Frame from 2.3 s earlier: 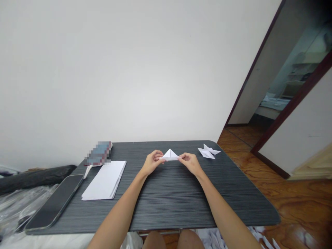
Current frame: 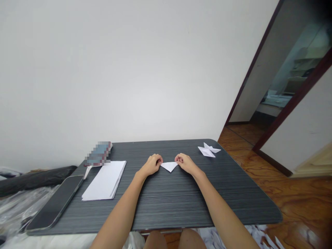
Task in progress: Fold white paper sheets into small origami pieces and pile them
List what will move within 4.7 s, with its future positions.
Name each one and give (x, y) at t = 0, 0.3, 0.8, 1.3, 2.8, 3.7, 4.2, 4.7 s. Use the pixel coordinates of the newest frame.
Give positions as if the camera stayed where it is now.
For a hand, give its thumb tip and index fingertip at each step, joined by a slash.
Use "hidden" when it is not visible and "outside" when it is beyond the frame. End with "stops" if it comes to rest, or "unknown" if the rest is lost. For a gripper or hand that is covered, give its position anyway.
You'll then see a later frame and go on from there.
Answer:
folded white origami paper boat: (170, 166) (170, 165) (170, 164) (175, 170) (172, 158) (171, 160) (171, 155) (171, 154)
left hand: (160, 162)/(163, 164) (161, 163)/(164, 161) (161, 156)/(163, 159) (171, 161)/(171, 165) (167, 155)/(170, 156) (170, 158)/(169, 153) (171, 159)/(172, 158) (171, 158)/(172, 157)
right hand: (179, 162)/(175, 162) (178, 161)/(174, 162) (179, 160)/(174, 160) (179, 158)/(176, 158) (178, 158)/(175, 157) (174, 157)/(172, 157) (177, 160)/(173, 154) (177, 155)/(177, 156)

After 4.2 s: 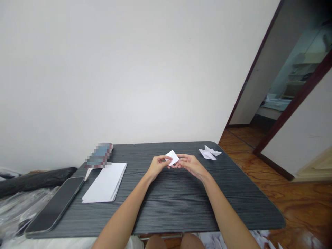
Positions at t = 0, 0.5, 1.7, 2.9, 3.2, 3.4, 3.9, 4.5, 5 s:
left hand: (172, 161)/(173, 160) (173, 161)/(173, 159) (170, 160)/(172, 157) (170, 158)/(172, 158) (170, 159)/(171, 159) (171, 160)/(172, 159) (173, 161)/(173, 159) (169, 164)/(175, 160) (173, 164)/(171, 171)
right hand: (178, 163)/(175, 156) (178, 157)/(179, 159) (179, 161)/(177, 156) (178, 158)/(180, 158) (179, 159)/(182, 161) (178, 160)/(180, 159) (177, 160)/(180, 161) (180, 159)/(178, 158) (174, 164)/(174, 166)

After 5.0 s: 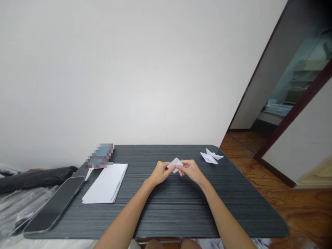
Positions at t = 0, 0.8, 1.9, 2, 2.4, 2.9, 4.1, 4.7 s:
left hand: (175, 166)/(173, 174) (171, 165)/(174, 164) (172, 164)/(175, 159) (174, 166)/(176, 160) (174, 165)/(178, 162) (175, 165)/(178, 163) (176, 163)/(178, 165) (175, 164)/(175, 171)
right hand: (176, 167)/(176, 169) (182, 166)/(179, 165) (180, 160)/(179, 161) (179, 160)/(179, 161) (175, 163)/(173, 164) (176, 163)/(177, 162) (182, 157)/(181, 161) (181, 159)/(179, 161)

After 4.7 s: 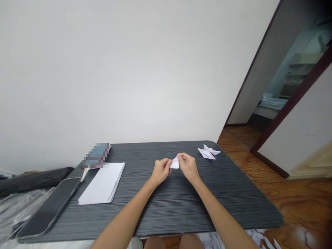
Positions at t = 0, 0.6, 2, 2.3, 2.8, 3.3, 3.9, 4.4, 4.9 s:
folded white origami paper boat: (175, 163) (174, 162) (172, 159) (172, 157) (171, 161) stops
left hand: (172, 161)/(173, 169) (173, 160)/(176, 160) (169, 158)/(172, 155) (170, 159)/(170, 157) (173, 163)/(175, 166) (176, 165)/(176, 169) (177, 166)/(176, 166) (170, 164)/(172, 161) (170, 162)/(171, 160)
right hand: (178, 156)/(176, 158) (179, 154)/(178, 157) (176, 157)/(172, 155) (174, 159)/(171, 156) (174, 159)/(171, 159) (175, 158)/(172, 161) (176, 156)/(174, 159) (172, 161)/(168, 162) (174, 159)/(170, 160)

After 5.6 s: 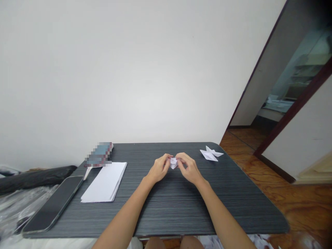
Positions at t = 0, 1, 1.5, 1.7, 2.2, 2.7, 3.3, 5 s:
left hand: (169, 160)/(173, 158) (172, 165)/(175, 161) (173, 165)/(173, 163) (172, 163)/(173, 161) (173, 161)/(171, 155) (170, 160)/(171, 162) (165, 158)/(165, 152) (168, 157)/(170, 163)
right hand: (178, 161)/(175, 161) (176, 165)/(174, 161) (178, 163)/(179, 164) (178, 163)/(180, 164) (176, 162)/(180, 156) (176, 161)/(174, 161) (181, 158)/(178, 158) (175, 163)/(172, 169)

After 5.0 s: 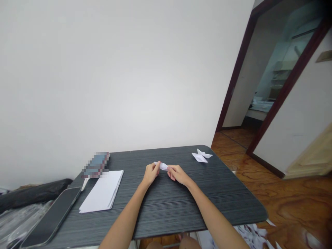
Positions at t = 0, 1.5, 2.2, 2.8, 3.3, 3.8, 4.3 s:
folded white origami paper boat: (164, 167) (192, 163) (197, 168) stops
left hand: (161, 163)/(164, 168) (151, 161)/(151, 168) (120, 182)/(114, 178) (117, 189)/(112, 178) (117, 191)/(114, 178) (116, 189)/(113, 181) (117, 188)/(115, 177)
right hand: (167, 167)/(166, 174) (199, 160)/(200, 160) (185, 160)/(185, 159) (181, 163)/(180, 163) stops

